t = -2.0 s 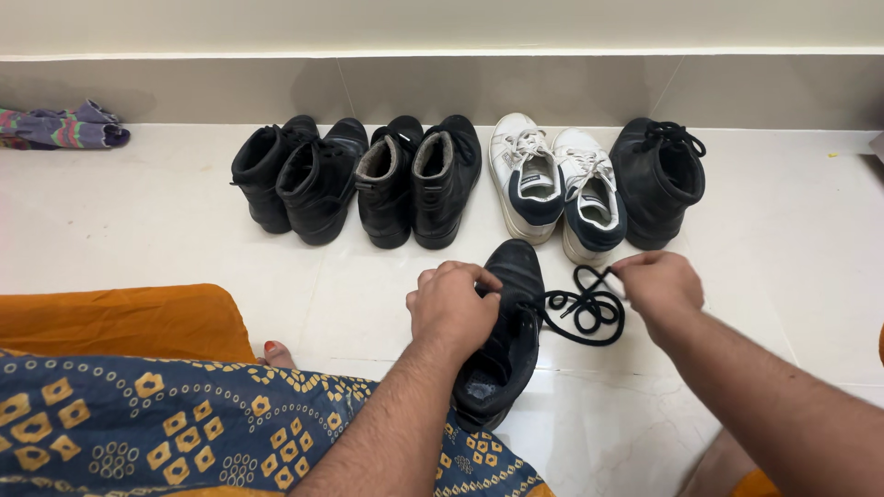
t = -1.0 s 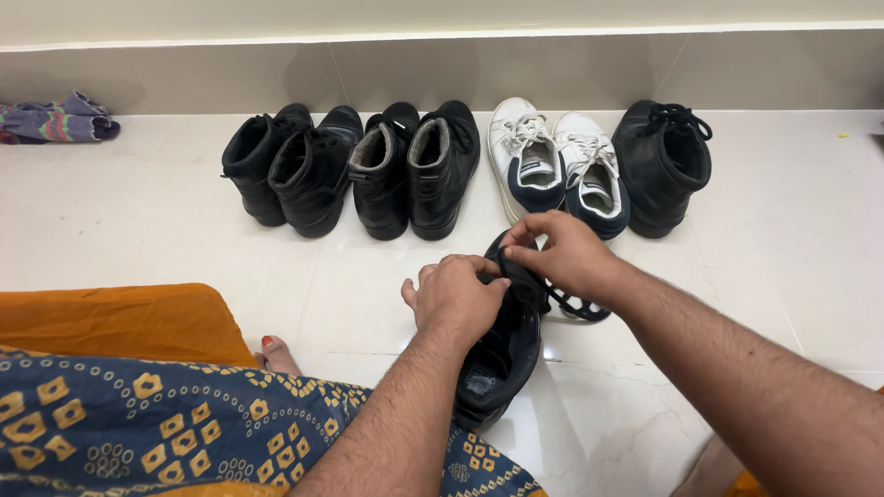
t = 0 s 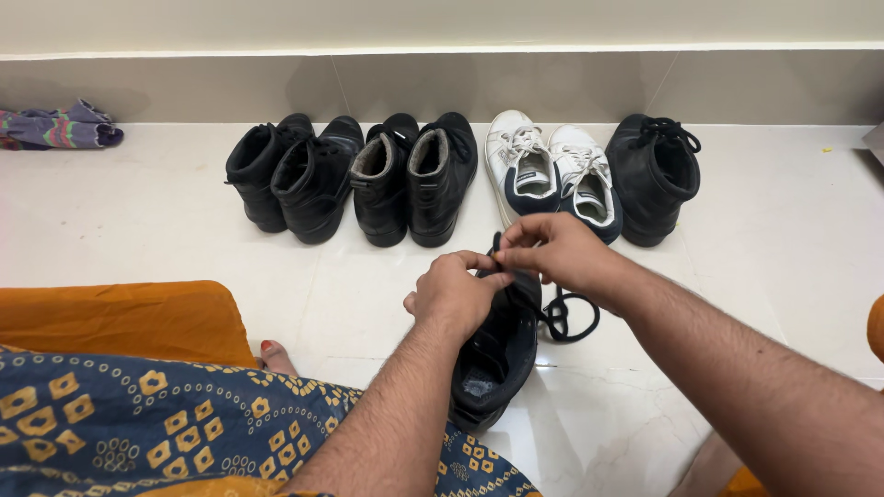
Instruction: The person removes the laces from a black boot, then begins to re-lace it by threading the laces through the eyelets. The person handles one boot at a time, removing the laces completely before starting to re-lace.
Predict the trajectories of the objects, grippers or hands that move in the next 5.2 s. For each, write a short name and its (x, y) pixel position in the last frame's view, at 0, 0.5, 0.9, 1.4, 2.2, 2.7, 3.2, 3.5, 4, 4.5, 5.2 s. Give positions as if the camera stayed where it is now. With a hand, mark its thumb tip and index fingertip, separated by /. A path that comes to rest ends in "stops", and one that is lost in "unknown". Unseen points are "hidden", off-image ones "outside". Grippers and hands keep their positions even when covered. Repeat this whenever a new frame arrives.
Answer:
black shoelace: (559, 313) (556, 319) (555, 309) (548, 317) (546, 308) (548, 311) (552, 315) (551, 323) (541, 311) (543, 308) (527, 282)
left hand: (507, 281)/(492, 278) (497, 244)/(485, 251) (498, 278)/(493, 267) (493, 240)/(482, 245) (494, 262)/(484, 263) (493, 263)/(493, 255) (511, 279)/(501, 280) (488, 244)/(487, 247) (512, 275)/(499, 269) (484, 227)/(486, 239) (504, 243)/(509, 251)
right hand: (502, 258)/(504, 257) (504, 287)/(507, 281) (502, 240)/(505, 237) (511, 289)/(511, 284) (508, 277)/(506, 272) (503, 255)/(508, 253) (506, 240)/(507, 241) (506, 293)/(504, 287) (505, 214)/(507, 216) (509, 274)/(505, 272) (530, 209)/(534, 214)

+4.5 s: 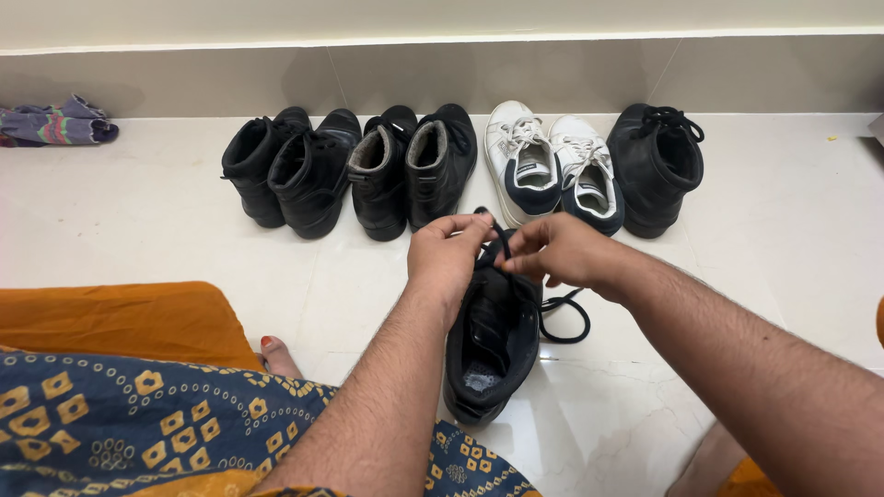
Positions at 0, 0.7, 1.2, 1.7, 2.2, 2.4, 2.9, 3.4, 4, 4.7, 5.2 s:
black leather ankle boot: (493, 329) (493, 329) (493, 329) (493, 329) (500, 322) (498, 317) (501, 323) (495, 324) (494, 324) (510, 287) (574, 241)
black shoelace: (544, 301) (528, 275) (521, 238) (554, 301) (507, 269) (503, 265) (525, 281) (601, 334) (598, 347) stops
left hand: (485, 220)/(487, 232) (505, 236)/(510, 244) (487, 202)/(496, 207) (464, 235)/(467, 245) (448, 246)/(453, 257) (449, 247)/(456, 260) (449, 249)/(454, 254) (459, 245)/(463, 253) (445, 273)/(449, 303) (438, 283)/(446, 303) (465, 280)/(472, 302)
right hand: (510, 267)/(506, 266) (532, 203)/(536, 207) (566, 199)/(557, 203) (619, 307)/(627, 318) (513, 282)/(502, 250) (515, 273)/(511, 248) (533, 291)/(539, 283) (619, 340)/(638, 340) (495, 330)/(531, 364) (554, 292)/(549, 312) (630, 236)/(627, 250)

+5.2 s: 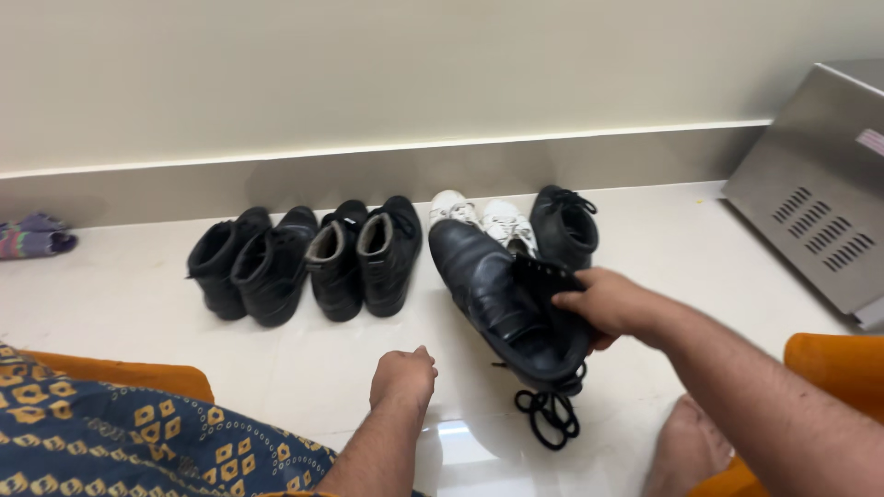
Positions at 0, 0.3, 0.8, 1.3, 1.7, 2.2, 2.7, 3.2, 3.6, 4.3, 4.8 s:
black leather ankle boot: (514, 304) (575, 259) (673, 300) (671, 317) (660, 310) (654, 258) (639, 231) (648, 234) stops
black leather ankle boot: (565, 226) (565, 226) (565, 226) (565, 226) (565, 226) (565, 226) (565, 226) (579, 225) (592, 274) (590, 325) (613, 292)
black shoelace: (572, 202) (572, 202) (572, 202) (572, 202) (572, 202) (572, 202) (572, 202) (572, 202) (596, 237) (598, 284) (619, 236)
left hand: (422, 350)/(431, 370) (447, 339)/(451, 357) (467, 339)/(466, 353) (468, 339)/(470, 353) (470, 342)/(471, 354) (464, 319)/(466, 333) (464, 309)/(468, 318) (466, 311)/(470, 322) (447, 331)/(452, 337) (432, 348)/(438, 358) (429, 325)/(439, 331)
right hand: (558, 295)/(560, 307) (624, 261)/(623, 274) (708, 289)/(711, 310) (714, 300)/(731, 323) (687, 322)/(684, 338) (691, 267)/(691, 282) (685, 234)/(680, 245) (606, 249)/(610, 261) (622, 294)/(624, 299) (628, 338)/(631, 349) (650, 291)/(647, 300)

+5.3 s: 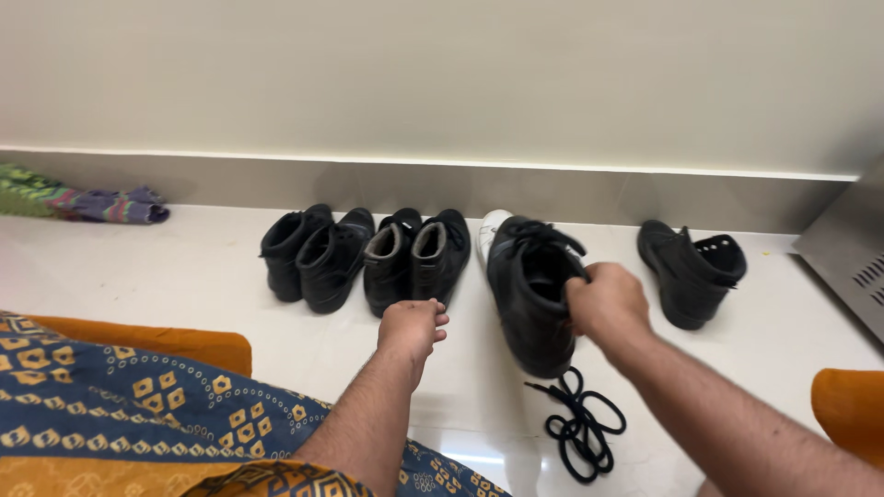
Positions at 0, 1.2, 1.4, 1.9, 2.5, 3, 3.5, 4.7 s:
black leather ankle boot: (535, 294) (491, 382) (491, 382) (491, 382) (491, 382) (488, 390) stops
black shoelace: (541, 236) (491, 353) (491, 353) (496, 350) (492, 352) (487, 346) (496, 310) (490, 327)
left hand: (432, 302)/(443, 310) (444, 330)/(451, 337) (446, 331)/(452, 337) (461, 350)/(463, 354) (474, 345)/(469, 351) (473, 324)/(483, 327) (505, 344)/(501, 340) (500, 344)/(488, 336)
right hand: (576, 283)/(574, 294) (504, 339)/(539, 379) (514, 314)/(533, 339) (490, 336)/(486, 328) (498, 330)/(501, 337) (486, 323)/(490, 330) (501, 283)/(497, 288) (486, 306)/(490, 306)

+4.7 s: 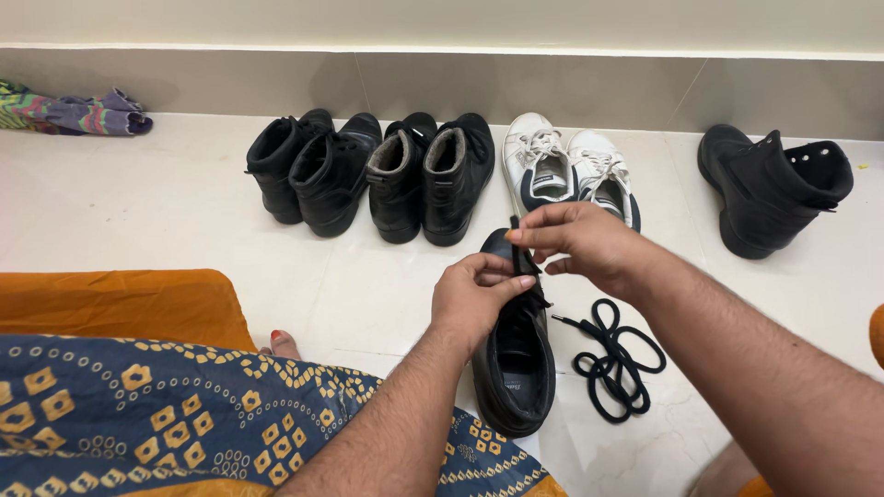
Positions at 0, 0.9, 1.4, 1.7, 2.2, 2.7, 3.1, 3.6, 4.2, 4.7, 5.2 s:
black shoelace: (524, 265) (481, 291) (483, 303) (505, 296) (523, 297) (509, 293) (510, 291) (512, 281) (517, 283) (514, 305) (502, 303)
left hand: (531, 283)/(515, 275) (405, 266)/(415, 267) (419, 282)/(412, 284) (440, 276)/(438, 276) (503, 290)/(494, 291) (501, 295)/(499, 299) (495, 291)/(491, 295) (495, 281)/(478, 265) (444, 253)/(441, 247) (399, 280)/(372, 277) (445, 294)/(438, 294)
right hand: (515, 239)/(520, 240) (511, 268)/(519, 275) (518, 277)/(510, 265) (563, 221)/(568, 213) (635, 292)/(632, 301) (519, 296)/(517, 286) (522, 291)/(519, 282) (537, 265)/(542, 265) (634, 263)/(629, 265) (666, 322)/(654, 327) (523, 293)/(518, 286)

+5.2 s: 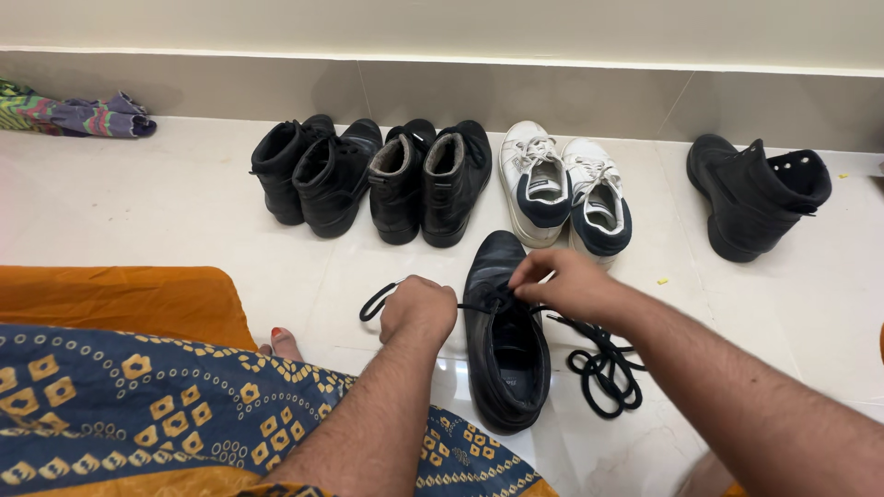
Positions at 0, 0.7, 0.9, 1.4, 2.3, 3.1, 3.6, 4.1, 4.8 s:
black shoelace: (499, 304) (504, 295) (504, 297) (507, 293) (513, 291) (522, 298) (539, 298) (506, 298) (532, 290)
left hand: (443, 295)/(436, 295) (502, 306)/(491, 279) (500, 314)/(488, 284) (498, 313)/(470, 292) (493, 309)/(473, 308) (484, 308)/(461, 313) stops
right hand: (519, 295)/(515, 288) (519, 309)/(523, 301) (518, 307)/(521, 300) (521, 300)/(527, 298) (520, 287)/(517, 275) (538, 288)/(543, 279) (595, 287)/(604, 290) (507, 319)/(506, 307) (557, 283)/(560, 274)

